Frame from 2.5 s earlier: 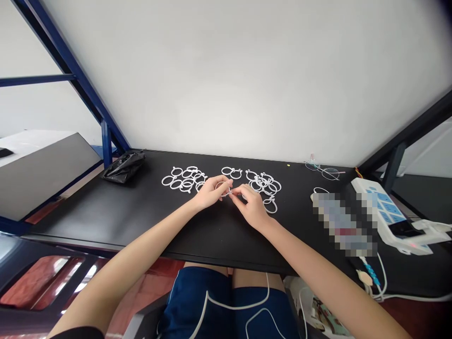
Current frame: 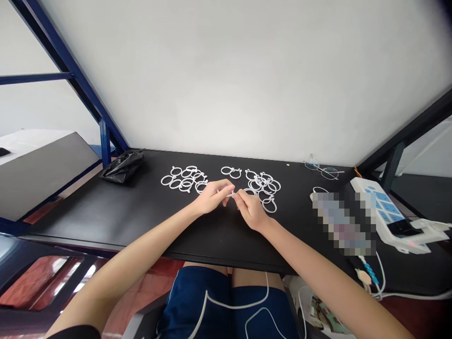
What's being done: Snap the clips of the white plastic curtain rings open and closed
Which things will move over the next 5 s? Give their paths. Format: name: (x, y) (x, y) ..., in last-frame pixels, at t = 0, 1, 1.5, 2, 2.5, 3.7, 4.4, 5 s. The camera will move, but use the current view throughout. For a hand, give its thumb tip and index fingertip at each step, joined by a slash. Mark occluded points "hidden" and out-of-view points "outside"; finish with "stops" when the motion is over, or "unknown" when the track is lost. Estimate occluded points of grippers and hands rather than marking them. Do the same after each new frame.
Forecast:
white plastic curtain ring: (226, 170) (226, 170) (226, 170) (226, 170) (227, 171) (241, 175) (248, 185) (253, 180)
left hand: (234, 186)/(231, 195) (239, 190)/(236, 195) (208, 171)/(204, 173) (206, 174)/(202, 176) (228, 177)/(226, 172) (242, 180)/(241, 182) (247, 195)/(248, 194) (254, 181)/(253, 180)
right hand: (235, 196)/(238, 207) (238, 192)/(238, 202) (238, 189)/(239, 195) (241, 187)/(241, 193) (240, 191)/(240, 195) (248, 179)/(248, 177) (251, 175)/(257, 195) (262, 176)/(260, 191)

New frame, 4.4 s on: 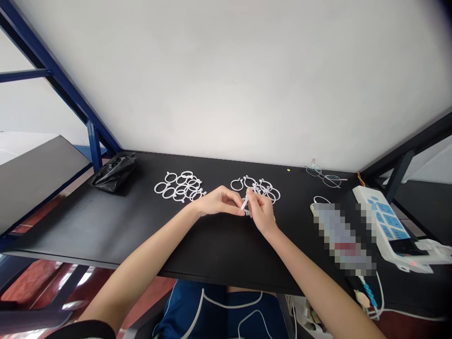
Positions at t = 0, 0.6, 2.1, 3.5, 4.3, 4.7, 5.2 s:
white plastic curtain ring: (244, 202) (249, 196) (234, 202) (232, 203) (208, 185) (207, 186) (205, 187)
white plastic curtain ring: (237, 185) (237, 185) (237, 185) (237, 185) (237, 184) (226, 199) (228, 199)
left hand: (242, 215)/(244, 212) (250, 199)/(250, 195) (235, 188)/(238, 203) (235, 189)/(237, 205) (214, 182)/(211, 182) (209, 183)/(204, 183) (227, 183)/(225, 185)
right hand: (247, 190)/(253, 212) (259, 191)/(257, 207) (245, 202)/(243, 212) (242, 205)/(241, 216) (228, 206)/(230, 191) (229, 208)/(225, 207) (231, 205)/(229, 209)

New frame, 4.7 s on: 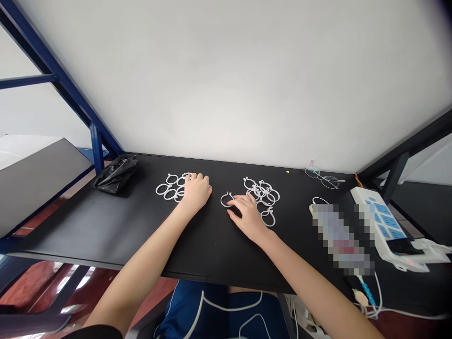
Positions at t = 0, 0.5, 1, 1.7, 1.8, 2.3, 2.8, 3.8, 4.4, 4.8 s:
white plastic curtain ring: (227, 201) (229, 200) (235, 193) (237, 195) (237, 195) (237, 200) (235, 204) (233, 200) stops
left hand: (210, 185)/(206, 185) (228, 185)/(226, 187) (237, 182)/(247, 194) (243, 188)/(244, 197) (242, 189)/(243, 198) (243, 195)/(241, 204) (244, 201)/(237, 211) (243, 196)/(243, 186) (241, 198)/(239, 204) (241, 199)/(237, 205)
right hand: (230, 209)/(226, 208) (232, 206)/(230, 210) (241, 201)/(234, 199) (247, 198)/(246, 198) (246, 198)/(249, 203) (246, 198)/(245, 202) (246, 200)/(247, 212) (245, 199)/(242, 206) (248, 200)/(248, 211) (248, 200)/(248, 211)

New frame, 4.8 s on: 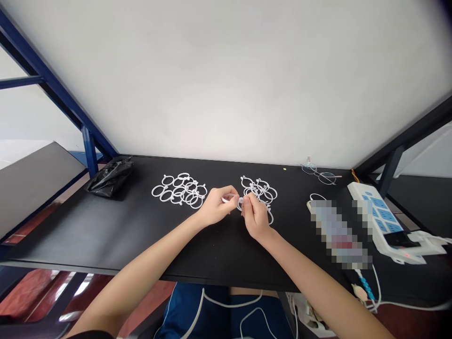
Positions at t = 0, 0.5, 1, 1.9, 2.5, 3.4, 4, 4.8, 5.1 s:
white plastic curtain ring: (231, 199) (232, 200) (233, 202) (220, 194) hidden hidden hidden hidden hidden
white plastic curtain ring: (246, 183) (246, 183) (246, 183) (246, 183) (239, 185) (233, 193) stops
left hand: (238, 197)/(234, 203) (238, 198)/(236, 204) (239, 199)/(237, 207) (228, 191)/(226, 193) (225, 191)/(223, 194) (224, 188)/(224, 191) (237, 192)/(237, 193) (238, 195)/(237, 195) (238, 196)/(238, 196)
right hand: (245, 198)/(245, 210) (245, 200)/(245, 210) (245, 200)/(247, 211) (235, 201)/(237, 191) (234, 199)/(232, 192) (236, 200)/(235, 203) (236, 199)/(235, 202) (238, 197)/(236, 187) (239, 195)/(236, 191)

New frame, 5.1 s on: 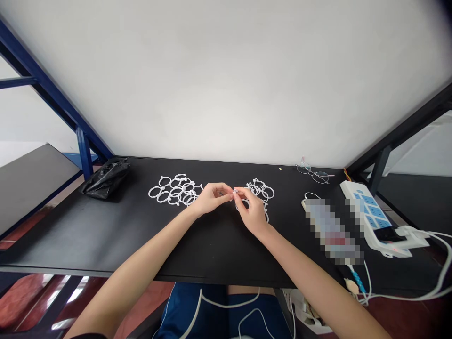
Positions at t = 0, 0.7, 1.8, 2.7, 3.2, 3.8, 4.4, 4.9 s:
left hand: (235, 196)/(234, 196) (235, 197)/(233, 197) (237, 198)/(234, 198) (237, 198)/(234, 198) (237, 197)/(234, 197) (238, 198)/(235, 197) (235, 199)/(224, 194) (235, 200)/(230, 187)

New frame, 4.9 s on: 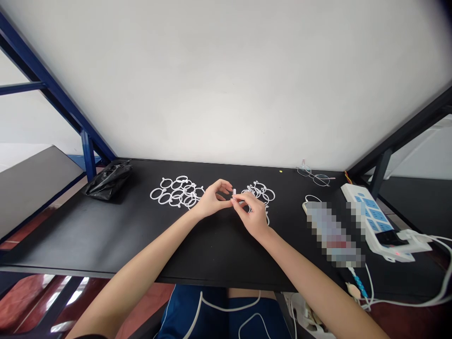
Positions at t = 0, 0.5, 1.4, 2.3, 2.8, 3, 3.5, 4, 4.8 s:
white plastic curtain ring: (233, 196) (232, 197) (232, 200) (232, 201) (232, 201) (232, 201) (232, 200) (227, 197) (212, 195)
left hand: (235, 202)/(231, 190) (238, 206)/(236, 194) (239, 208)/(238, 198) (238, 207)/(237, 198) (237, 209)/(238, 197) (237, 210)/(238, 197) (237, 206)/(238, 197) (232, 200)/(235, 188) (217, 192)/(217, 190)

